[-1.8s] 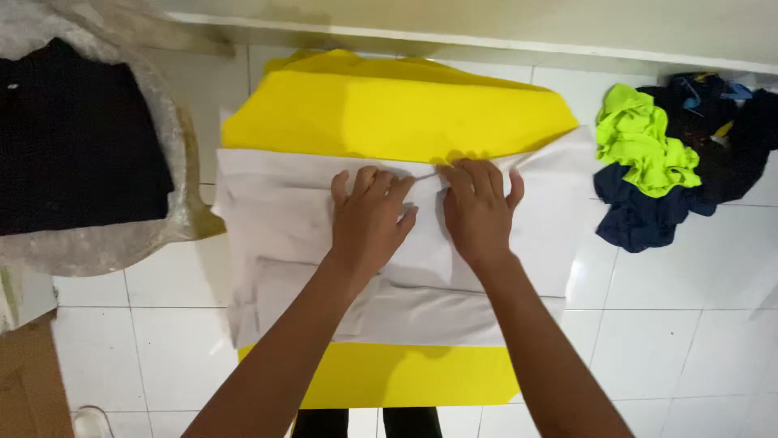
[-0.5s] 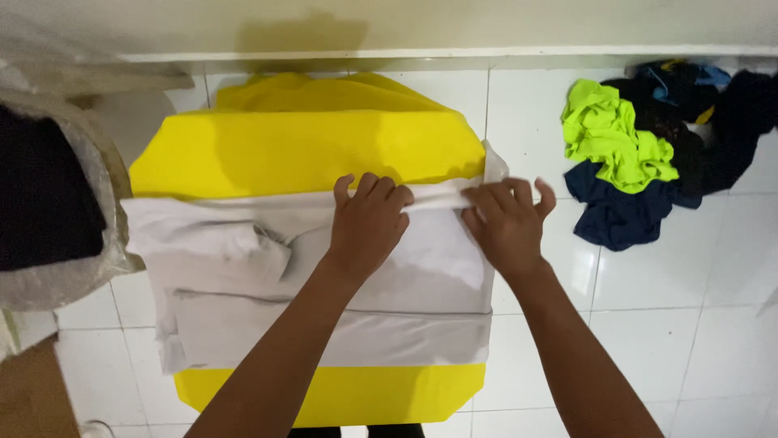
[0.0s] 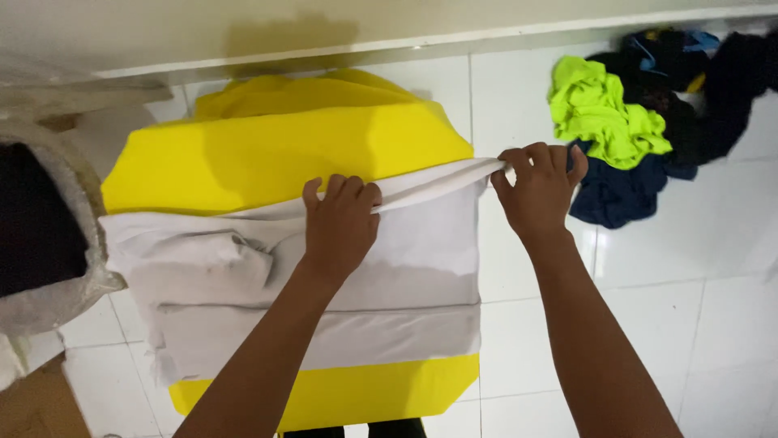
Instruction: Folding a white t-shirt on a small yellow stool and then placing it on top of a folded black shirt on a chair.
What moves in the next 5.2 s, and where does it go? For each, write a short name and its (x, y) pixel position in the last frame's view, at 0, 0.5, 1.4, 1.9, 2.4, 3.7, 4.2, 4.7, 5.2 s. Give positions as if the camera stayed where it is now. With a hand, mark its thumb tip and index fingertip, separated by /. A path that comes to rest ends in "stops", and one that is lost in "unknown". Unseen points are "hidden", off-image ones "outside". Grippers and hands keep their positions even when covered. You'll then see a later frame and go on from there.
white t-shirt: (310, 280) (302, 294) (295, 291) (304, 275) (317, 263) (278, 255) (292, 259) (305, 266) (288, 265)
left hand: (370, 212)/(374, 205) (374, 231)/(379, 225) (333, 240)/(338, 225) (288, 258)/(292, 231) (209, 251)/(211, 229) (181, 241)/(163, 213) (204, 296)/(190, 262) (232, 319)/(223, 299) (221, 297)/(185, 265)
right hand: (497, 173)/(503, 162) (495, 222)/(499, 219) (402, 261)/(411, 238) (419, 254)/(411, 240) (303, 260)/(281, 225) (255, 241)/(262, 205) (258, 297)/(265, 289) (259, 307)/(263, 298) (243, 297)/(235, 264)

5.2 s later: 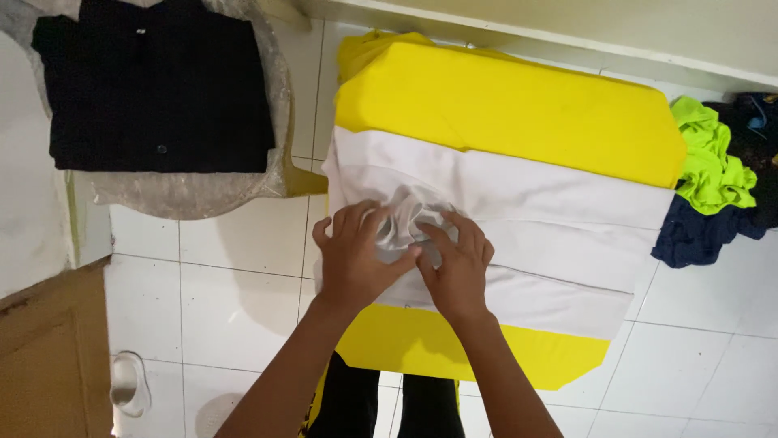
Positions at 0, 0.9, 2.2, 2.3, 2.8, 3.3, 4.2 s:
white t-shirt: (489, 237) (496, 214) (489, 239) (494, 240) (501, 238) (484, 210) (507, 218)
left hand: (414, 251)/(390, 212) (385, 213)/(387, 194) (379, 250)/(375, 240) (380, 251)/(376, 243) (382, 251)/(378, 244) (377, 259)/(377, 248) (373, 246)/(367, 241)
right hand: (416, 256)/(422, 223) (446, 232)/(448, 216) (429, 245)/(454, 218) (408, 266)/(426, 240) (407, 236)/(430, 206) (444, 262)/(438, 248) (445, 266)/(445, 250)

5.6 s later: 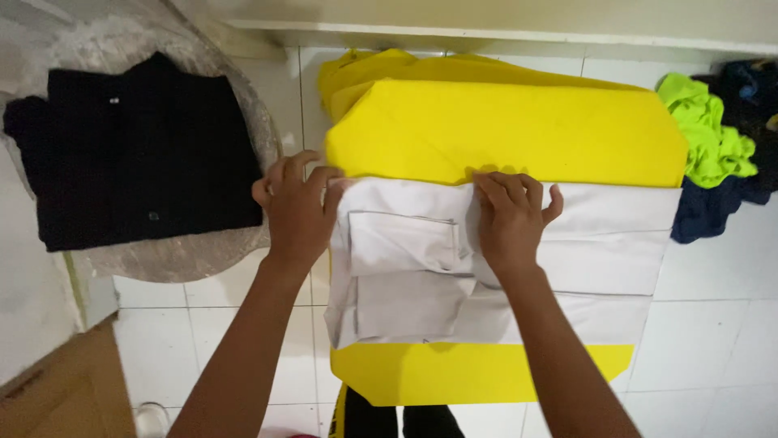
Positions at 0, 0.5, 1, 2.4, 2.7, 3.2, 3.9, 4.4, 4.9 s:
white t-shirt: (496, 264) (510, 273) (489, 273) (545, 274) (523, 273) (518, 269) (523, 281) (496, 281) (503, 281)
left hand: (341, 188)/(336, 178) (355, 187)/(338, 163) (440, 250)/(438, 224) (599, 242)/(616, 241) (580, 249)/(592, 248) (603, 204)/(605, 193) (614, 267)/(621, 245) (605, 265)/(610, 259) (563, 292)/(567, 252)
right hand: (488, 197)/(480, 180) (490, 210)/(497, 182) (555, 250)/(578, 218) (647, 243)/(654, 237) (662, 245)/(660, 241) (657, 223)/(662, 195) (628, 281)/(635, 257) (615, 265)/(620, 257) (607, 305)/(623, 275)

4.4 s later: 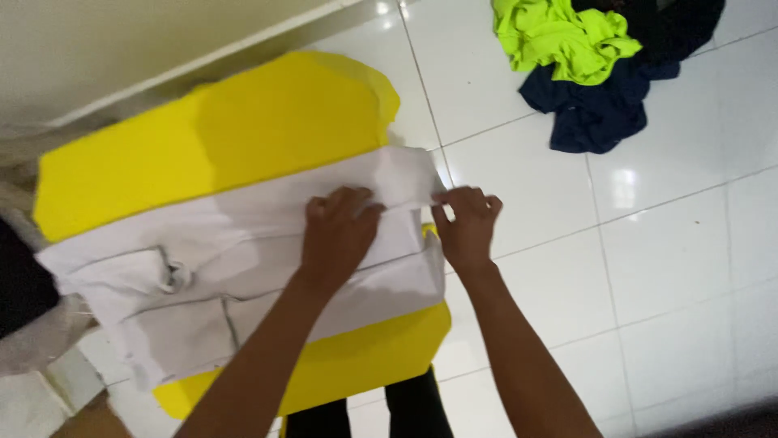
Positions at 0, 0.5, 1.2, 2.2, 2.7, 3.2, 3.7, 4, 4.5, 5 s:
white t-shirt: (258, 268) (250, 268) (270, 244) (304, 231) (312, 225) (304, 223) (308, 219) (300, 213) (282, 207) (276, 209)
left hand: (375, 219)/(378, 211) (341, 257)/(323, 219) (253, 236)/(248, 217) (201, 253)/(192, 221) (189, 237)/(182, 236) (209, 262)/(198, 257) (211, 266)/(208, 268) (198, 270)/(190, 264) (194, 237)/(192, 228) (215, 194)/(181, 153)
right hand: (433, 207)/(434, 199) (387, 258)/(387, 224) (340, 236)/(334, 208) (260, 262)/(246, 233) (241, 259)/(225, 229) (277, 266)/(273, 235) (286, 249)/(288, 227) (283, 247)/(280, 225) (280, 212)/(265, 201) (226, 198)/(220, 158)

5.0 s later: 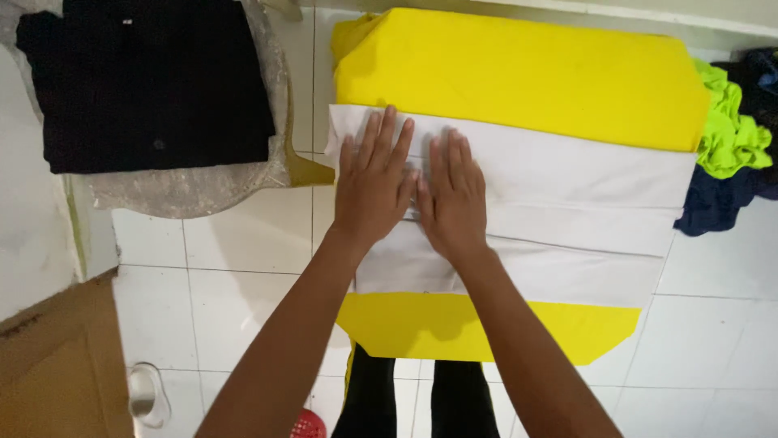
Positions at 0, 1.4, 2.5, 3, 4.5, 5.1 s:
white t-shirt: (498, 212) (463, 229) (483, 231) (482, 220) stops
left hand: (415, 175)/(408, 123) (503, 261)/(488, 249) (549, 231)/(551, 190) (554, 228)/(559, 188) (567, 221)/(571, 177) (551, 244)/(520, 222)
right hand: (425, 182)/(440, 142) (575, 265)/(579, 242) (578, 229)/(617, 195) (577, 232)/(618, 199) (589, 223)/(631, 183) (603, 211)/(648, 171)

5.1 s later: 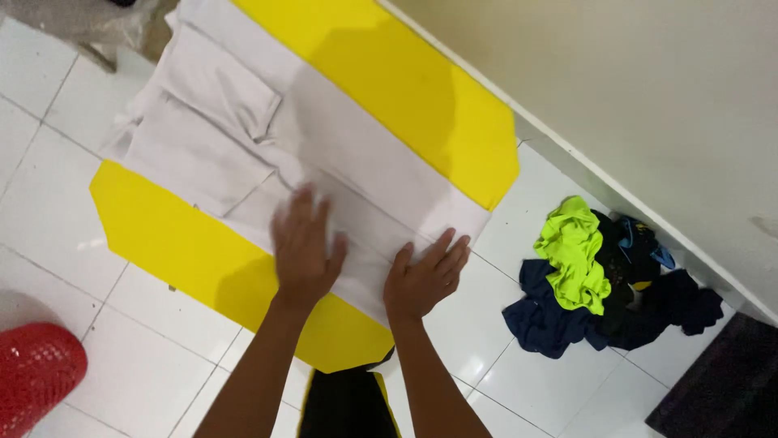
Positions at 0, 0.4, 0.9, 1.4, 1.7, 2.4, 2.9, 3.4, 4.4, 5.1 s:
left hand: (342, 236)/(325, 198) (321, 248)/(299, 210) (345, 250)/(321, 217) (359, 232)/(320, 210) (366, 235)/(328, 210) (357, 229)/(330, 205) (348, 229)/(321, 207) (342, 240)/(309, 216) (317, 261)/(263, 244) (336, 269)/(284, 248)
right hand: (408, 245)/(451, 229) (413, 238)/(454, 222) (415, 223)/(409, 191) (426, 174)/(411, 141) (425, 179)/(409, 144) (424, 173)/(407, 137) (419, 173)/(400, 137) (416, 170)/(392, 131) (378, 163)/(357, 118) (351, 247)/(336, 223)

